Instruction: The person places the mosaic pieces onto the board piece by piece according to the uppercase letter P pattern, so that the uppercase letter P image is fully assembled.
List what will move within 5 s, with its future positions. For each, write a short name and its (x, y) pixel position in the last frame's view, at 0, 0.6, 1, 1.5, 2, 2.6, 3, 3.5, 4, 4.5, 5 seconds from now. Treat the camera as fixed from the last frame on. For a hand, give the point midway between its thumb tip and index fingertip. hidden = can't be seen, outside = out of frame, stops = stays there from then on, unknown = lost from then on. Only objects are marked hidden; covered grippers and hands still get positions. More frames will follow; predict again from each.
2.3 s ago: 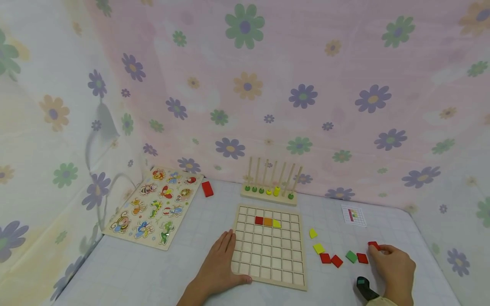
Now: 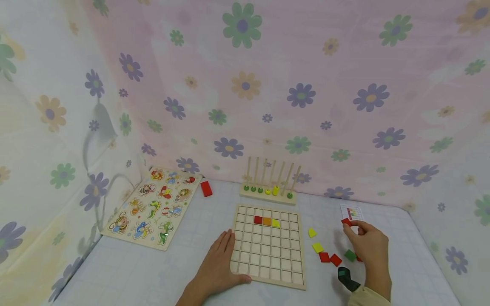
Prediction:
red square mosaic tile: (347, 222) (333, 218) (330, 218) (325, 217) (320, 217) (312, 216) (301, 215) (292, 216) (286, 216) (280, 217) (271, 219)
right hand: (354, 227) (338, 224) (336, 224) (330, 222) (325, 221) (317, 220) (306, 220) (297, 221) (291, 221) (284, 222) (275, 224)

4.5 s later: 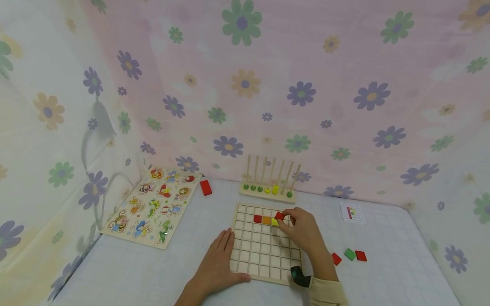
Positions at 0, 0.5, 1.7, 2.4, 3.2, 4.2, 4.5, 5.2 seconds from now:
red square mosaic tile: (279, 216) (270, 218) (266, 224) (263, 226) (258, 226) stops
right hand: (283, 221) (275, 223) (270, 227) (269, 230) (263, 230) stops

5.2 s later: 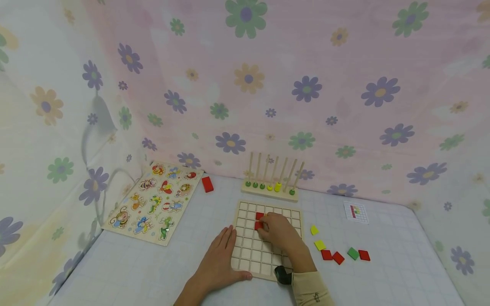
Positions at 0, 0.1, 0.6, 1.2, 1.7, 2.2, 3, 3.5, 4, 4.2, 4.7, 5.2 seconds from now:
right hand: (264, 230) (264, 230) (264, 230) (265, 229) (263, 230) (261, 227) (261, 225) (261, 224) (260, 224) (260, 224) (272, 224) (315, 229)

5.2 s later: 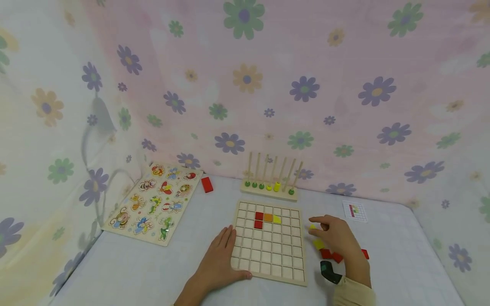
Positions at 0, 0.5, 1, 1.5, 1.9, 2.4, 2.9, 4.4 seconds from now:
red square mosaic tile: (365, 254) (365, 254) (365, 254) (364, 253) (361, 249) (361, 244) (358, 236) (335, 226)
right hand: (314, 228) (353, 243) (365, 255) (369, 256) (368, 255) (368, 252) (364, 241) (341, 232)

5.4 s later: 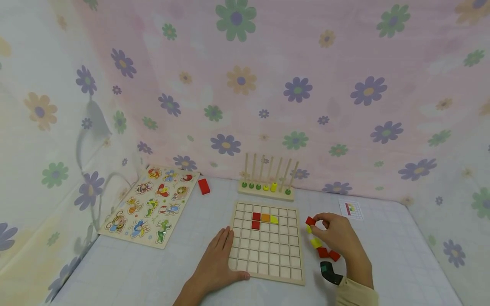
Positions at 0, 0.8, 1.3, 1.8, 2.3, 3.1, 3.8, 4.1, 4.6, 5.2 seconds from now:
red square mosaic tile: (311, 221) (292, 221) (272, 226) (258, 232) stops
right hand: (317, 227) (298, 226) (278, 230) (265, 236) (264, 238) (261, 239) (260, 236) (260, 236) (260, 236) (288, 226)

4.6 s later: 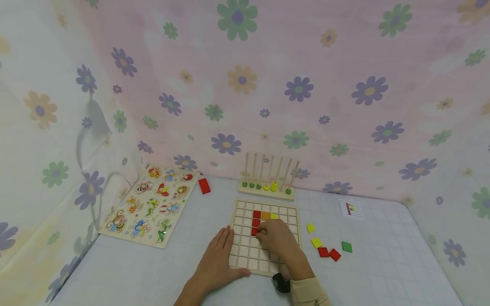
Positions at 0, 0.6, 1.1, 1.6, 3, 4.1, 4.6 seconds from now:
red square mosaic tile: (335, 255) (335, 255) (335, 255) (335, 255) (336, 248) (327, 236) (313, 233)
right hand: (261, 236) (289, 226) (335, 234) (344, 250) (338, 251) (328, 238) (314, 235)

